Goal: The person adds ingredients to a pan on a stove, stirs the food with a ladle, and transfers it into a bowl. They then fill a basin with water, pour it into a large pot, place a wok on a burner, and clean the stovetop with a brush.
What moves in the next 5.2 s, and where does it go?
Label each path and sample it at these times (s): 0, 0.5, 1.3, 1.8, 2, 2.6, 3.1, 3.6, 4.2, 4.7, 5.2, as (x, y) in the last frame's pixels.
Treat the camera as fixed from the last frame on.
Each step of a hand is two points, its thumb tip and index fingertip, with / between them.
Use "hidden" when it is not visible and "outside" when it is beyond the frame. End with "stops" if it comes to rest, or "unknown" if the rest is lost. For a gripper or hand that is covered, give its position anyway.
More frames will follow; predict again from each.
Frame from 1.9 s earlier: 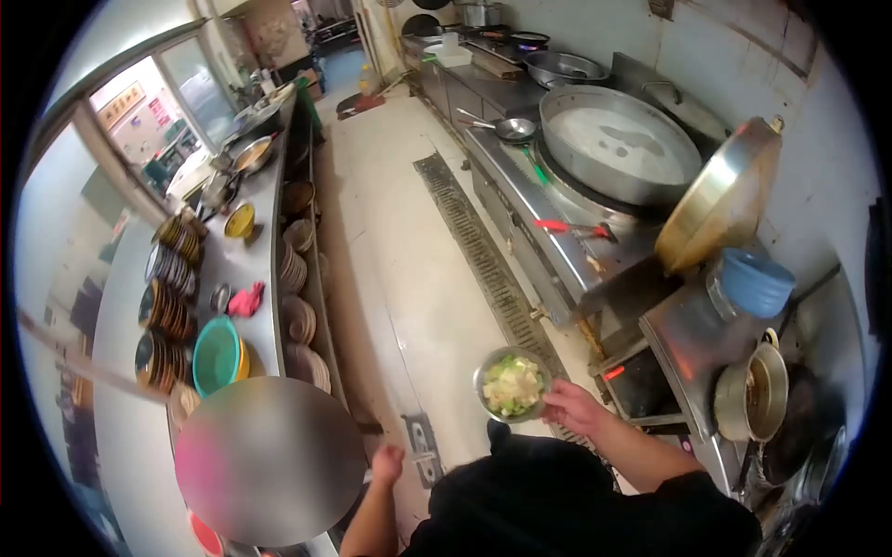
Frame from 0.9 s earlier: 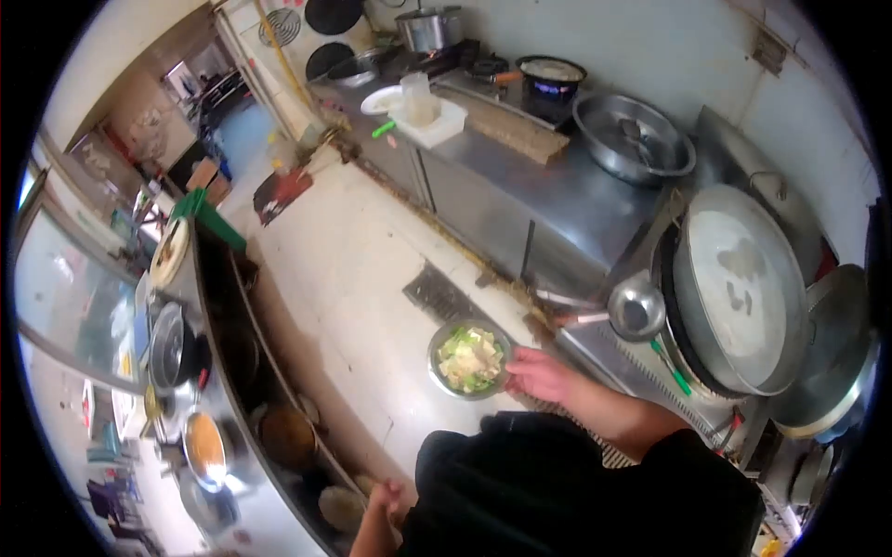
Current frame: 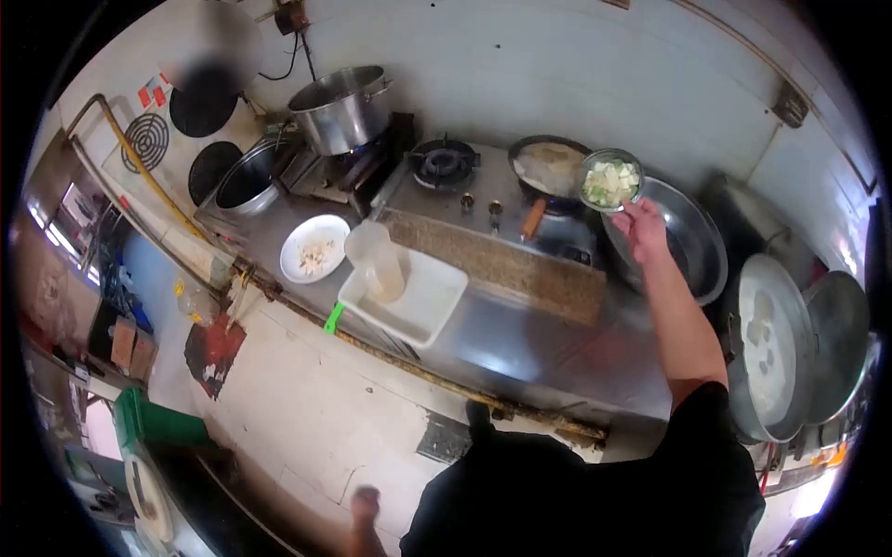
small steel bowl: (610, 181) (575, 138) (529, 329) (510, 321) stops
large steel ladle with wooden grip: (694, 441) (694, 441) (694, 441) (694, 441) (694, 441) (694, 443) (694, 436) (702, 231) (564, 172) (567, 163) (600, 161)
left hand: (371, 492)/(373, 493) (371, 463)/(372, 466) (330, 422)/(331, 421) (336, 403)/(334, 400) (344, 392)/(341, 392) (428, 412)/(428, 409) (457, 414)/(452, 411) (438, 403)/(434, 407) (410, 415)/(407, 415) (412, 397)/(410, 401) (411, 404)/(407, 404)
right hand: (628, 200)/(631, 207) (593, 157)/(592, 151) (550, 343)/(551, 344) (547, 419)/(546, 422) (593, 469)/(592, 474) (654, 480)/(658, 485) (657, 490)/(657, 490) (682, 293)/(684, 285) (593, 202)/(593, 182) (589, 192)/(594, 174) (606, 153)/(608, 161)

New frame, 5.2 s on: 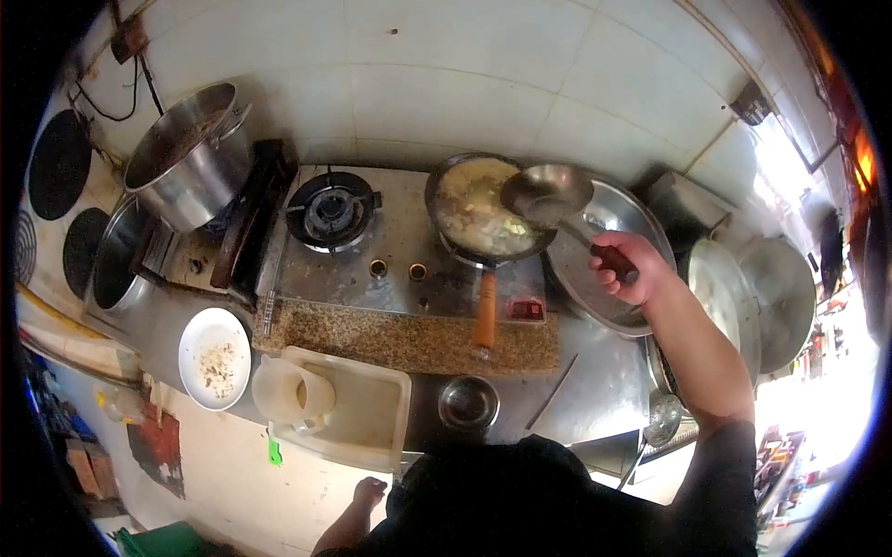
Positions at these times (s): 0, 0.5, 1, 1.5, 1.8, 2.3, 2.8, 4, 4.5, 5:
large steel ladle with wooden grip: (560, 209) (523, 204) (511, 192) (501, 191) (493, 193) (490, 193) (495, 186) (509, 193) stops
right hand: (599, 238)/(600, 248) (566, 198)/(564, 214) (546, 184)/(543, 196) (530, 195)/(533, 210) (519, 202)/(525, 216) (519, 193)/(521, 206) (520, 184)/(526, 197) (539, 190)/(538, 206) (543, 181)/(536, 194) (553, 186)/(544, 198)

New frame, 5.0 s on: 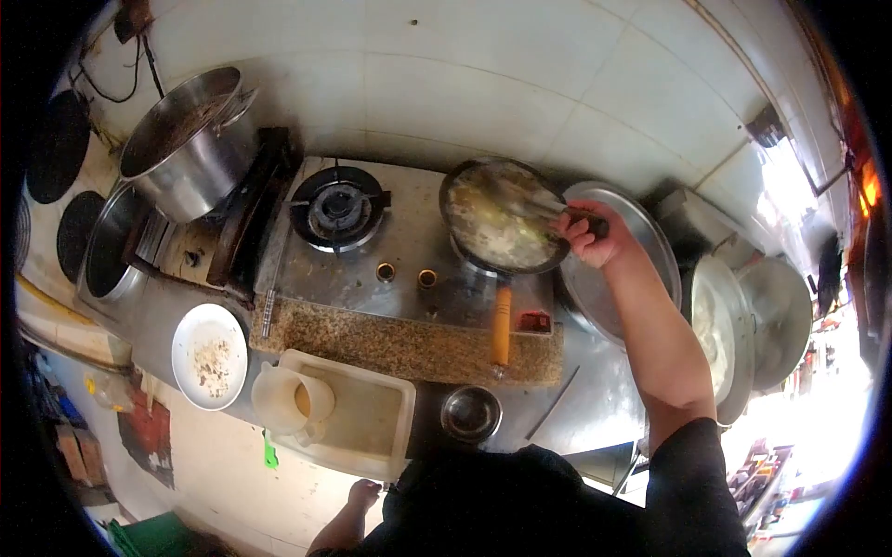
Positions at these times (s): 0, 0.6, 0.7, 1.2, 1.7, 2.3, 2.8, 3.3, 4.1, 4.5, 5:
large steel ladle with wooden grip: (534, 199) (623, 235) (657, 258) (712, 420) (699, 465) (685, 459) (710, 346) (579, 246) (546, 233) (557, 226) (557, 224)
left hand: (378, 485)/(377, 486) (379, 480)/(378, 480) (382, 483)/(383, 480) (420, 481)/(417, 483) (452, 488)/(442, 488) (451, 486)/(438, 487) (426, 489)/(429, 490) (403, 494)/(406, 495) (388, 484)/(389, 486) stops
right hand: (578, 202)/(568, 213) (669, 298)/(665, 311) (698, 332)/(689, 338) (695, 470)/(694, 461) (675, 491)/(681, 489) (655, 498)/(669, 492) (684, 427)/(688, 409) (598, 323)/(598, 314) (563, 300)/(562, 295) (570, 282)/(568, 285) (569, 275)/(568, 280)

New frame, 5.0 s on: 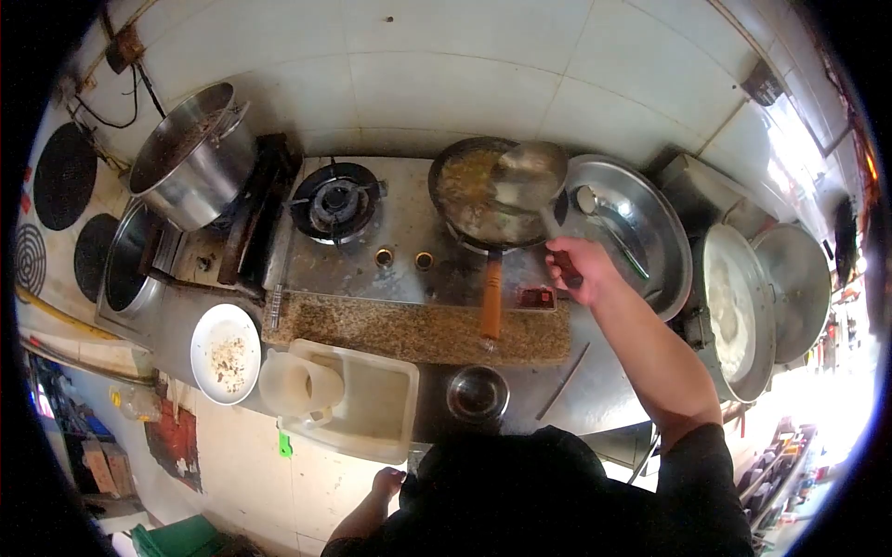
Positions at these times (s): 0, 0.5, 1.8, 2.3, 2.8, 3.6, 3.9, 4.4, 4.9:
large steel ladle with wooden grip: (537, 192) (525, 180) (527, 170) (590, 209) (697, 377) (718, 433) (707, 436) (692, 417) (699, 429)
left hand: (403, 471)/(402, 474) (401, 473)/(402, 476) (401, 474)/(403, 477) (410, 472)/(405, 472) (430, 468)/(425, 472) (475, 477)/(465, 478) (464, 473)/(456, 474) (453, 468)/(444, 469) (445, 471)/(432, 474)
right hand: (554, 243)/(554, 248) (532, 211)/(534, 213) (539, 189)/(542, 196) (653, 281)/(628, 277) (706, 448)/(696, 437) (694, 464)/(695, 462) (676, 472)/(680, 469) (660, 469)/(670, 461) (668, 468)/(670, 466)

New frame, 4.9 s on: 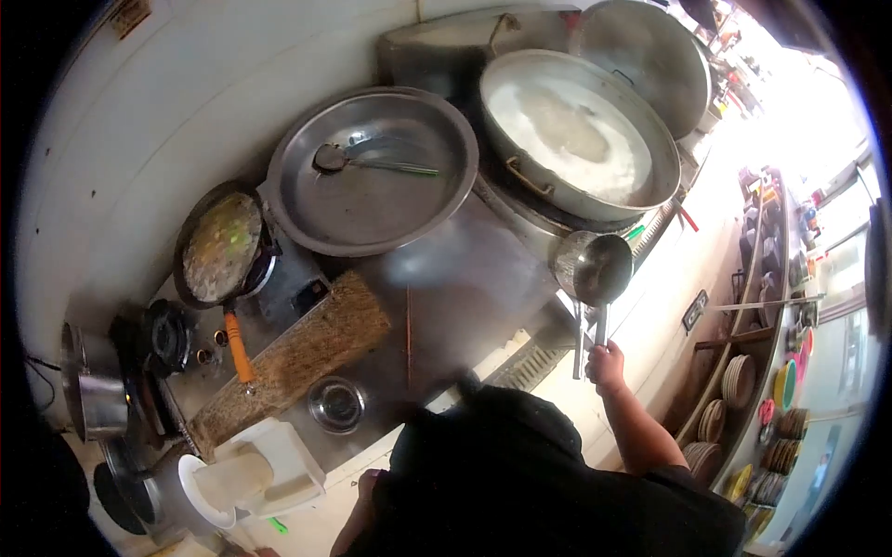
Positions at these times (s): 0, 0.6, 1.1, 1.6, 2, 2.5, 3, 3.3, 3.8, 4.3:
large steel ladle with wooden grip: (604, 284) (611, 282) (653, 308) (648, 283) (624, 272) (644, 286) (720, 254) (727, 184) (653, 174) (651, 126)
left hand: (388, 473)/(384, 481) (419, 491)/(418, 494) (452, 485)/(452, 485) (506, 486)/(505, 489) (602, 429)/(598, 432) (581, 447)/(583, 449) (567, 451)/(564, 452) (585, 430)/(583, 433) (645, 357)/(642, 359) (647, 377)/(648, 378)
right hand: (593, 350)/(595, 345) (614, 338)/(613, 336) (679, 368)/(659, 364) (692, 329)/(677, 340) (658, 313)/(658, 312) (679, 322)/(679, 323) (729, 304)/(730, 307) (738, 237)/(733, 237) (689, 185)/(681, 180) (687, 151)/(681, 143)

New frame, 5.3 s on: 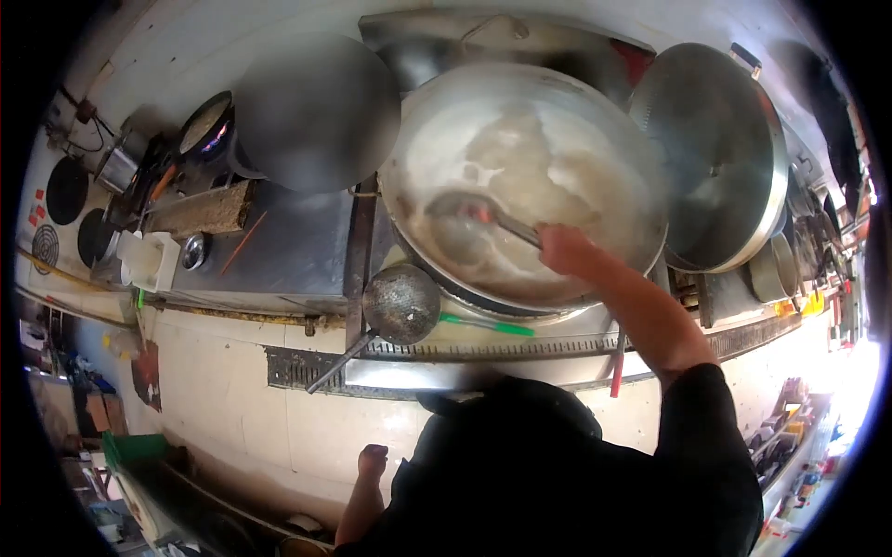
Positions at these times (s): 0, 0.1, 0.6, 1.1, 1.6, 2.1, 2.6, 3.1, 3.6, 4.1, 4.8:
large steel ladle with wooden grip: (478, 213) (472, 159) (485, 224) (512, 258) (573, 226) (623, 197) (488, 181) (455, 187) (523, 209) (592, 238) (624, 196)
left hand: (385, 457)/(384, 454) (389, 454)/(387, 453) (393, 459)/(388, 458) (392, 455)/(393, 454) (390, 453)/(389, 450) (389, 450)/(390, 448) (391, 456)/(391, 457) (397, 471)/(397, 469) (398, 456)/(398, 457) (392, 439)/(392, 442) (399, 445)/(400, 446)
right hand: (547, 251)/(545, 242) (530, 224)/(531, 213) (555, 253)/(554, 245) (582, 281)/(587, 271) (640, 273)/(640, 266) (666, 255)/(667, 240) (544, 226)/(542, 219) (514, 223)/(515, 217) (585, 240)/(583, 232) (650, 265)/(649, 256) (655, 231)/(656, 241)

